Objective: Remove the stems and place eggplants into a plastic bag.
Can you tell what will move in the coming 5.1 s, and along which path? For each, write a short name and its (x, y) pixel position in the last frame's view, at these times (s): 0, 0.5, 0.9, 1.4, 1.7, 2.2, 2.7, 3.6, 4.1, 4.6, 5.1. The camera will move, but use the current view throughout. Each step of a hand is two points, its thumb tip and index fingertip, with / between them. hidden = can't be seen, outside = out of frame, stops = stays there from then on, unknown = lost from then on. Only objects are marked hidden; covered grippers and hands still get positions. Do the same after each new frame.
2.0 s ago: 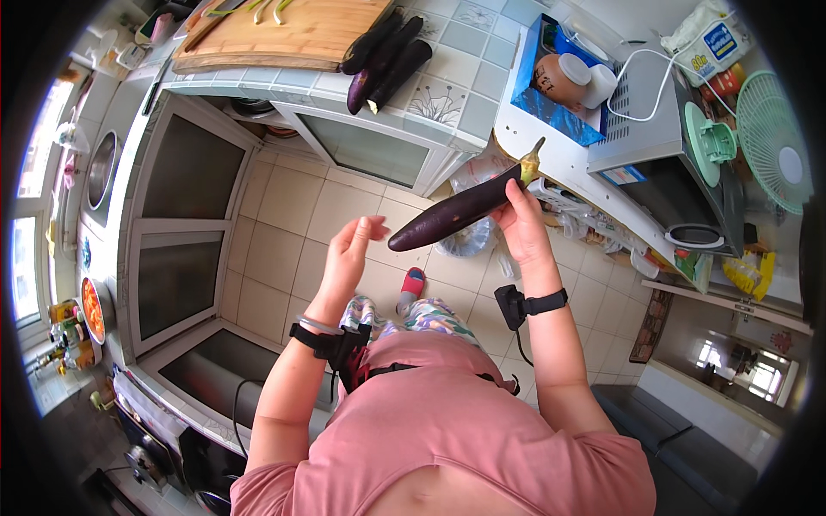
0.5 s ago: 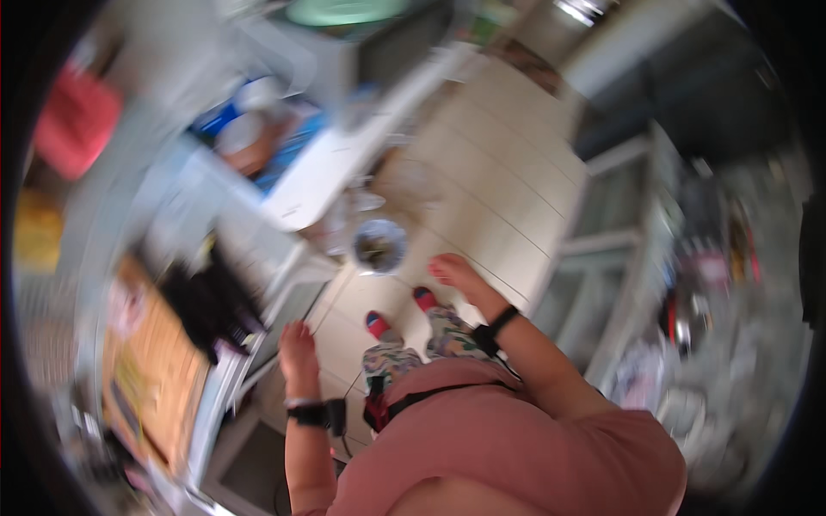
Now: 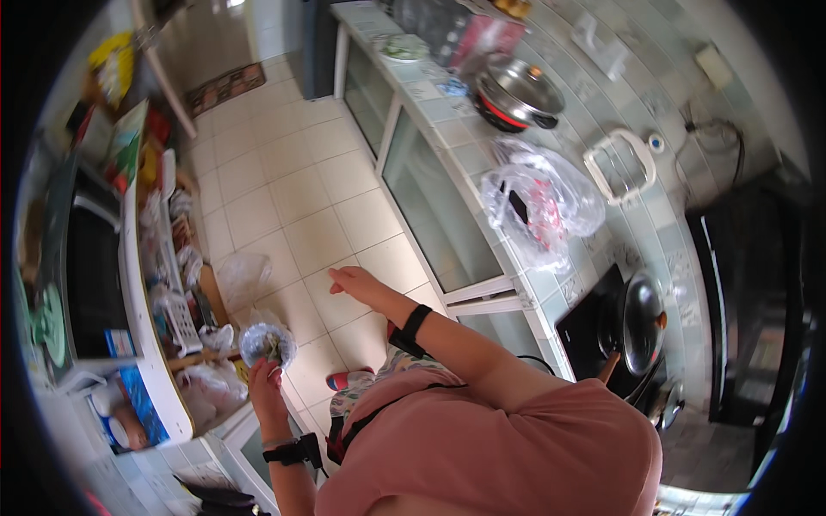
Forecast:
plastic bag with red print: (527, 217) (527, 217) (527, 217) (527, 212) (542, 232) (565, 206) stops
plain translucent plastic bag: (536, 168) (536, 168) (536, 168) (536, 168) (536, 168) (549, 172) (531, 176) (512, 174) (504, 167) (524, 156) (523, 148)
left hand: (262, 366)/(263, 358) (411, 240)/(412, 233) (505, 215)/(517, 201) (486, 196)/(498, 168) (501, 237)/(517, 212) (532, 160)/(538, 150) (516, 173)/(517, 163) (496, 150)/(493, 150) (498, 135)/(495, 132) (514, 146)/(522, 138) (497, 153)/(498, 151)
right hand: (331, 276)/(331, 286) (470, 226)/(472, 221) (543, 233)/(547, 218) (503, 255)/(529, 234) (533, 279)/(554, 263) (574, 184)/(574, 183) (531, 177)/(536, 179) (527, 167)/(531, 166) (530, 160)/(534, 157) (562, 144)/(560, 147) (511, 165)/(516, 153)

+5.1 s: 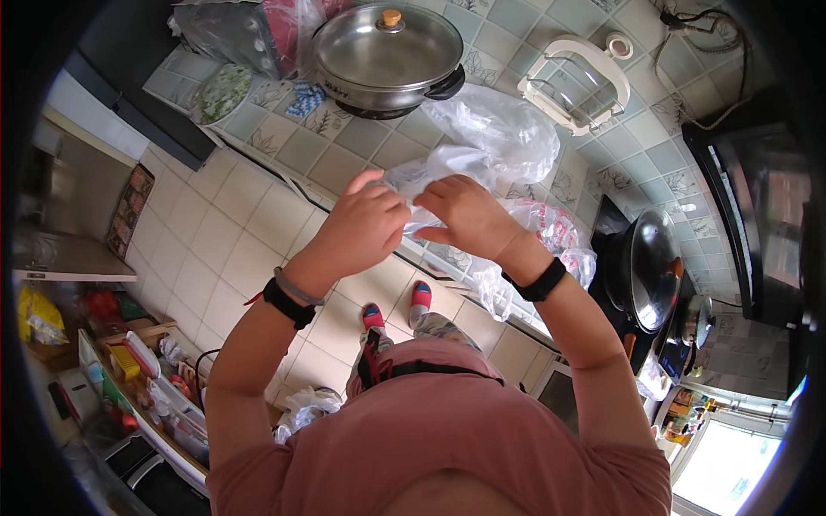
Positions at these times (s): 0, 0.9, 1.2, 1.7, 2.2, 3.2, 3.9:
plain translucent plastic bag: (432, 181) (421, 187) (418, 189) (408, 192) (409, 187) (413, 194) (417, 197)
long eggplant with brown tip: hidden (410, 189) (405, 208) (401, 204) (396, 199) (478, 145) (519, 147)
left hand: (400, 223)/(399, 218) (353, 221)/(372, 207) (343, 243)/(351, 242) (348, 248)/(350, 241) (352, 249)/(345, 240) (348, 217)/(353, 194) (356, 217)/(358, 190)
right hand: (428, 224)/(425, 204) (406, 231)/(415, 194) (398, 230)/(416, 235) (396, 207)/(392, 184) (395, 205)/(385, 181) (504, 162)/(501, 116) (603, 152)/(591, 140)

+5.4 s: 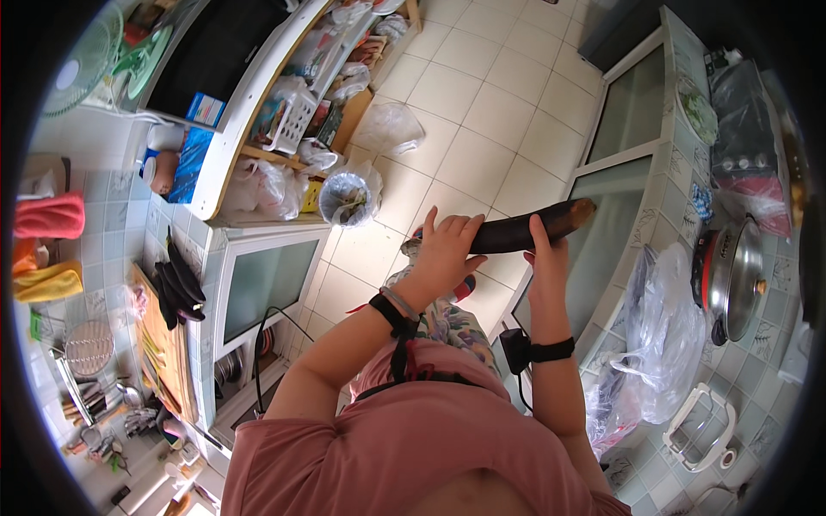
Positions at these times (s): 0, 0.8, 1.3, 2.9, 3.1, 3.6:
long eggplant with brown tip: (503, 233) (350, 213) (325, 210) (348, 175) (361, 193) (320, 193)
left hand: (481, 255)/(481, 216) (386, 246)/(385, 216) (367, 244)/(366, 221) (344, 211)/(327, 201) (336, 217)/(322, 208) (339, 215)/(352, 216)
right hand: (536, 216)/(538, 224) (404, 236)/(401, 208) (378, 234)/(381, 219) (368, 194)/(384, 172) (377, 209)/(390, 194) (342, 230)/(351, 212)

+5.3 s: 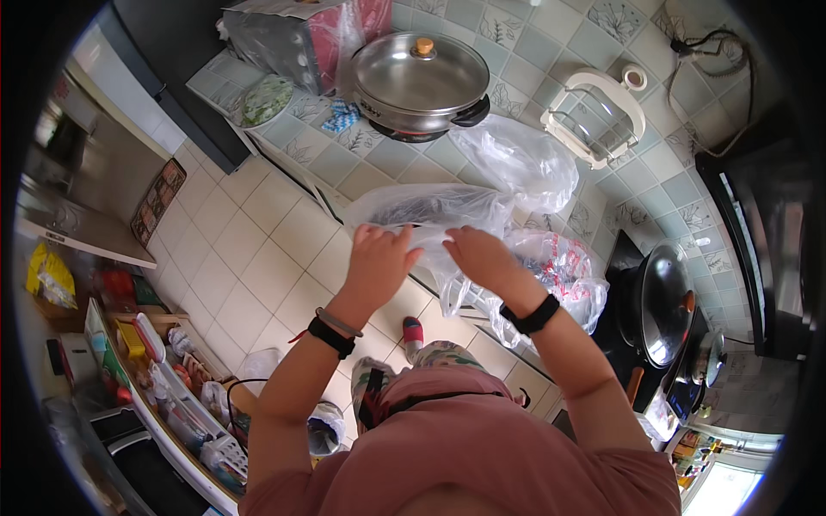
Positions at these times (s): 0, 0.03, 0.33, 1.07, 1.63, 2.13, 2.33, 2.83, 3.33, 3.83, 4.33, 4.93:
plain translucent plastic bag: (426, 219) (429, 220) (435, 215) (434, 231) (433, 227) (430, 215) (422, 243) (422, 243) (422, 243) (422, 243) (422, 243) hidden
plump glossy purple eggplant: hidden hidden (422, 214) (424, 240) (431, 228) (507, 171) (503, 180) (373, 172) (243, 366) (280, 449) (308, 510) outside
left hand: (418, 254)/(418, 233) (416, 249)/(414, 230) (387, 230)/(382, 202) (385, 262)/(377, 206) (389, 256)/(384, 204) (388, 231)/(381, 189) (377, 217)/(371, 184) (314, 208)/(309, 198) (239, 383)/(253, 359) (321, 462)/(289, 460) (334, 510)/(318, 513) outside
right hand: (448, 249)/(454, 241) (454, 242)/(460, 235) (470, 221)/(466, 212) (413, 253)/(417, 236) (428, 246)/(420, 219) (573, 185)/(571, 172) (587, 198)/(575, 183) (430, 146)/(419, 132) (301, 392)/(277, 396) (257, 452)/(255, 436) (285, 505)/(260, 496) (292, 510)/(289, 513)

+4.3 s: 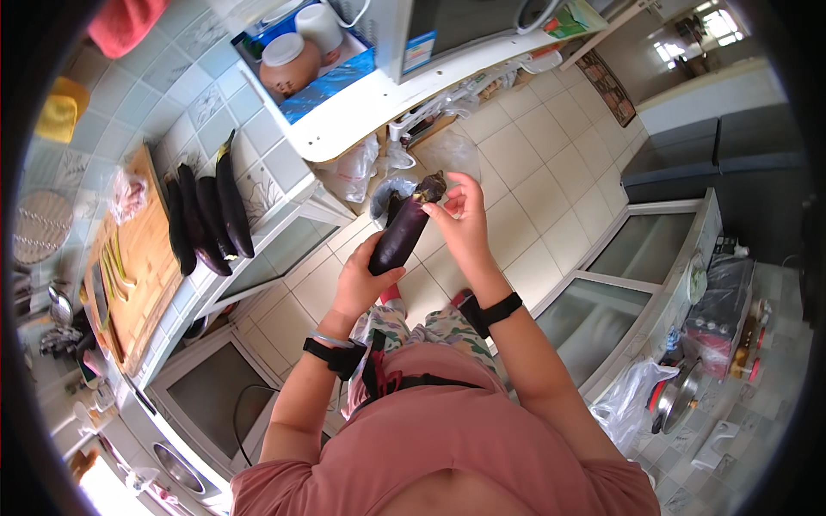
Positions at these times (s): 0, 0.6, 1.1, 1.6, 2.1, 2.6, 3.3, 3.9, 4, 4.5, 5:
plump glossy purple eggplant: (404, 230) (372, 235) (381, 225) (370, 251) (375, 242) (376, 247) (375, 263) (378, 263) (376, 263) (365, 265) (366, 250)
left hand: (402, 272)/(384, 235) (382, 270)/(357, 243) (396, 257)/(370, 240) (385, 275)/(361, 261) (390, 271)/(364, 254) (387, 276)/(363, 253) (383, 286)/(360, 260) (383, 283)/(364, 256) (381, 281)/(362, 255) (366, 284)/(354, 255) (380, 281)/(351, 263)
right hand: (431, 205)/(455, 174) (391, 193)/(389, 187) (397, 181)/(401, 177) (410, 174)/(410, 170) (388, 195)/(373, 182) (392, 197)/(384, 193) (395, 208)/(388, 203) (399, 208)/(396, 204) (397, 207)/(396, 204) (398, 203)/(403, 205) (407, 200)/(405, 193)

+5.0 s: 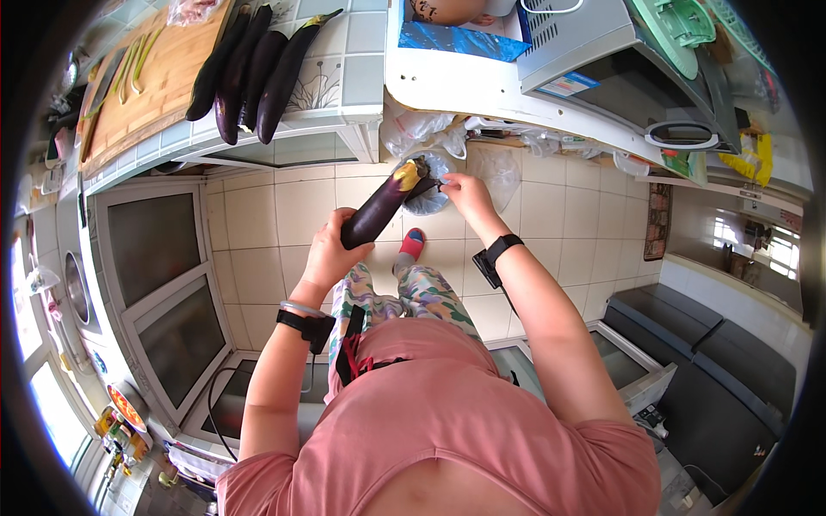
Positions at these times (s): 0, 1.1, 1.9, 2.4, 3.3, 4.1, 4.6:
curved eggplant with long green stem: (281, 81) (281, 81) (281, 81) (281, 81) (281, 81) (290, 73) (331, 12)
short thick eggplant: (261, 75) (261, 75) (261, 75) (261, 75) (261, 75) (264, 73) (296, 18)
plump glossy purple eggplant: (376, 210) (389, 208) (386, 211) (321, 52) (360, 2) (366, 9) (366, 9)
left hand: (368, 248)/(353, 212) (385, 225)/(388, 200) (374, 210)/(396, 208) (343, 75)/(304, 59) (379, 35)/(336, 3) (292, 124)/(265, 96) (337, 49)/(312, 23)
right hand: (442, 189)/(444, 181) (434, 141)/(441, 127) (447, 129)/(447, 123) (436, 198)/(439, 194) (467, 238)/(469, 232) (467, 252)/(468, 245) (466, 255)/(468, 248)

